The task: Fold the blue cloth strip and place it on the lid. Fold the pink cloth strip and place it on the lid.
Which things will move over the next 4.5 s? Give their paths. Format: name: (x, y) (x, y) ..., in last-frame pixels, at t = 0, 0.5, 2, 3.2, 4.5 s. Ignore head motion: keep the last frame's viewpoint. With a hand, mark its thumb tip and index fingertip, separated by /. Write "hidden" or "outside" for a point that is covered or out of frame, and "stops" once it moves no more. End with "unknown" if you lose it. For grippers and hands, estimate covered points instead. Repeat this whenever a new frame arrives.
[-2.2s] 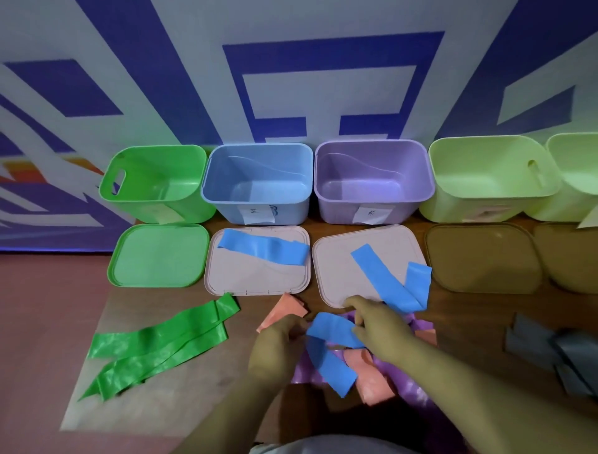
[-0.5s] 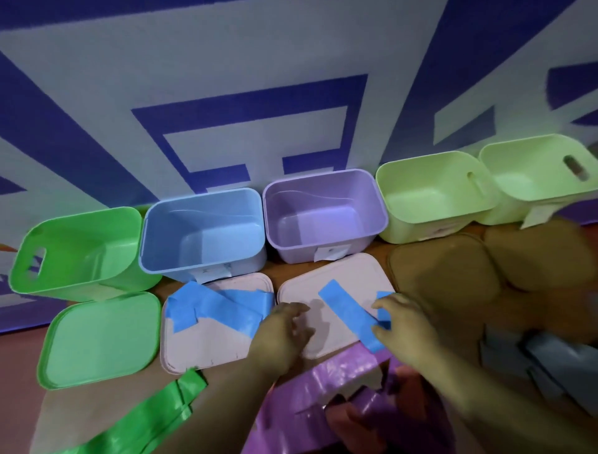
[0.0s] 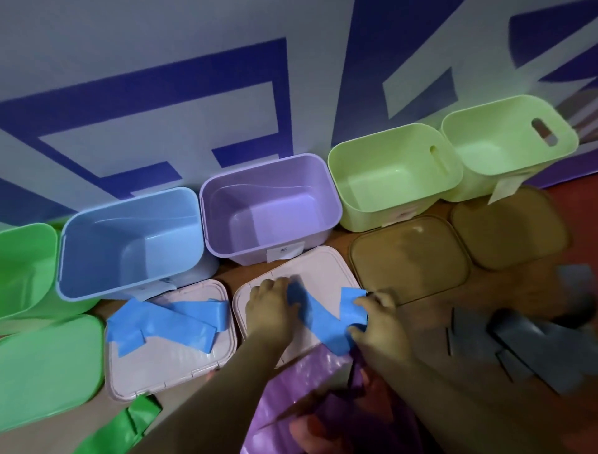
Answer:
blue cloth strip: (327, 320) (295, 324) (174, 319) stops
pink cloth strip: (225, 392) (225, 392) (215, 399) (295, 318) (330, 302)
left hand: (294, 300)/(286, 278) (248, 312)/(248, 303) (183, 453)/(188, 418) (214, 352)/(228, 343) (277, 441)/(287, 450)
right hand: (355, 329)/(356, 307) (331, 321)/(328, 308) (230, 403)/(221, 383) (360, 297)/(360, 293) outside/(314, 453)

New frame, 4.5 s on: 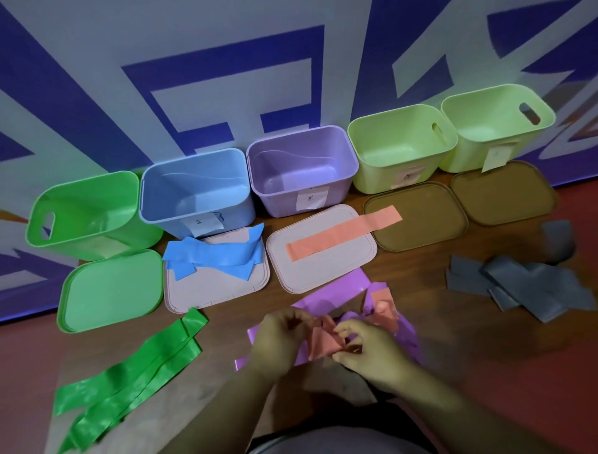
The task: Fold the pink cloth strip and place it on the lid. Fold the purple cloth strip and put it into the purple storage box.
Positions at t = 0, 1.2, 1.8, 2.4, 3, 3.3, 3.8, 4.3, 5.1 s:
pink cloth strip: (325, 340) (339, 264) (343, 224) stops
pink cloth strip: (383, 309) (383, 309) (383, 309) (384, 319) (366, 285) (358, 244) (349, 218) (355, 206) (355, 206)
purple cloth strip: (371, 335) (371, 335) (371, 335) (371, 335) (371, 335) (371, 335) (371, 335) (351, 328) (372, 344)
left hand: (305, 327)/(313, 330) (309, 239)/(309, 238) (344, 276)/(343, 266) (357, 320)/(358, 305) (351, 287)/(347, 284) (341, 241)/(341, 236) (320, 243)/(312, 227) (332, 327)/(330, 307) (346, 336)/(346, 327)
right hand: (336, 357)/(334, 337) (357, 258)/(354, 251) (383, 272)/(378, 258) (394, 311)/(383, 304) (390, 269)/(391, 261) (388, 225)/(392, 221) (365, 239)/(365, 226) (374, 330)/(376, 320) (416, 355)/(403, 344)

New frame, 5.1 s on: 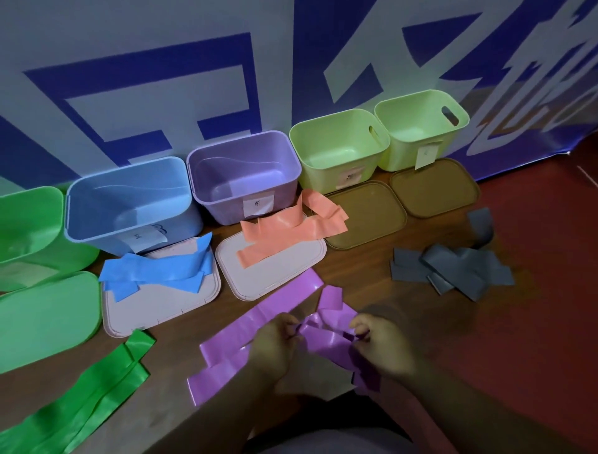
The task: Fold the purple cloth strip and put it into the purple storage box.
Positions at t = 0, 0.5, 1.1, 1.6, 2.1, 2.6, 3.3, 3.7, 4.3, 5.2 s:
purple cloth strip: (327, 342) (291, 338) (256, 353) (230, 369) (203, 393) (203, 393) (203, 373) (146, 319) (36, 260) outside
purple cloth strip: (262, 316) (262, 316) (262, 316) (262, 316) (263, 310) (265, 310) (269, 304) (230, 306) (133, 246) outside
left hand: (300, 338)/(298, 328) (251, 342)/(247, 328) (227, 374)/(221, 360) (196, 387)/(186, 378) (149, 423)/(148, 417) (135, 423)/(140, 408) (131, 368)/(135, 359) (125, 287)/(122, 287) outside outside
right hand: (365, 346)/(353, 337) (326, 332)/(312, 326) (285, 361)/(279, 347) (245, 350)/(239, 341) (201, 359)/(190, 351) (208, 345)/(191, 344) (217, 327)/(197, 325) (216, 285)/(190, 281) (49, 170)/outside unknown

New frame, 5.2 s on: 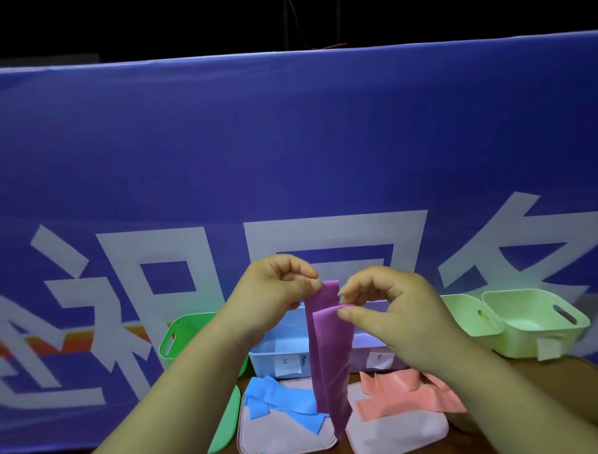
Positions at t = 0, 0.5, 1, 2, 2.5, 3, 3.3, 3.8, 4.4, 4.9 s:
purple cloth strip: (320, 342) (330, 361) (334, 357) (301, 408) outside outside outside outside (366, 414) (379, 416)
purple cloth strip: (335, 365) (335, 373) (336, 361) (302, 409) outside outside outside outside (365, 417) (377, 419)
purple cloth strip: outside outside outside outside outside outside outside outside (377, 406) (375, 412)
left hand: (321, 284)/(318, 279) (326, 291)/(325, 287) (327, 295)/(328, 294) (297, 376)/(295, 368) outside outside outside outside (353, 395)/(356, 382) (378, 381)/(370, 370)
right hand: (340, 311)/(341, 298) (335, 307)/(342, 299) (336, 301)/(344, 296) (314, 380)/(315, 371) outside outside outside outside (380, 376)/(381, 371) (387, 367)/(391, 361)

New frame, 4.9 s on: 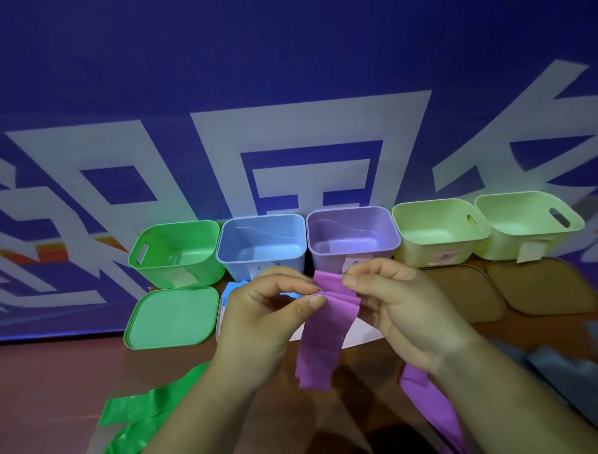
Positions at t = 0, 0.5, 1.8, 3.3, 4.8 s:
purple cloth strip: (324, 337) (320, 317) (362, 361) (359, 361) (387, 319)
purple cloth strip: (324, 337) (320, 317) (362, 361) (359, 361) (387, 319)
purple cloth strip: (332, 323) (321, 319) (359, 364) (356, 366) (380, 323)
purple cloth strip: (432, 404) (432, 404) (437, 410) (427, 405) (393, 306)
left hand: (327, 301)/(318, 291) (311, 291)/(311, 286) (359, 332)/(362, 330) (356, 338)/(361, 337) (381, 301)/(385, 291)
right hand: (342, 284)/(347, 278) (337, 288)/(335, 281) (413, 347)/(413, 336) (406, 348)/(403, 342) (403, 281)/(406, 271)

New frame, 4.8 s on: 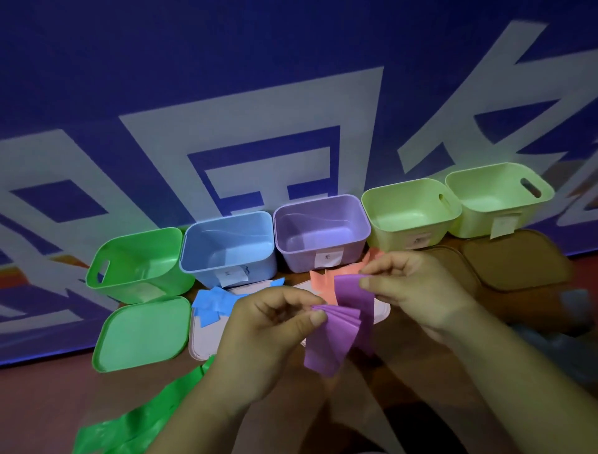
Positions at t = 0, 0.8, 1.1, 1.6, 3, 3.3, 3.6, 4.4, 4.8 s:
purple cloth strip: (330, 339) (302, 337) (302, 334) (291, 330) (290, 339) (293, 346) (304, 337) (312, 342) (297, 332)
purple cloth strip: (330, 339) (302, 337) (302, 334) (291, 330) (290, 339) (293, 346) (304, 337) (312, 342) (297, 332)
purple cloth strip: (330, 339) (302, 337) (302, 334) (291, 330) (290, 339) (293, 346) (304, 337) (312, 342) (297, 332)
purple cloth strip: (357, 307) (315, 333) (304, 332) (291, 330) (290, 339) (293, 346) (304, 337) (312, 342) (297, 332)
left hand: (323, 319)/(327, 308) (297, 308)/(296, 294) (295, 305)/(294, 291) (285, 296)/(285, 286) (273, 294)/(272, 289) (282, 292)/(275, 291) (283, 309)/(287, 292) (292, 322)/(291, 296) (293, 316)/(291, 294)
right hand: (358, 285)/(358, 276) (326, 298)/(317, 291) (324, 295)/(315, 288) (314, 290)/(302, 281) (297, 297)/(290, 287) (303, 297)/(293, 289) (307, 291)/(301, 288) (308, 298)/(302, 302) (305, 298)/(300, 291)

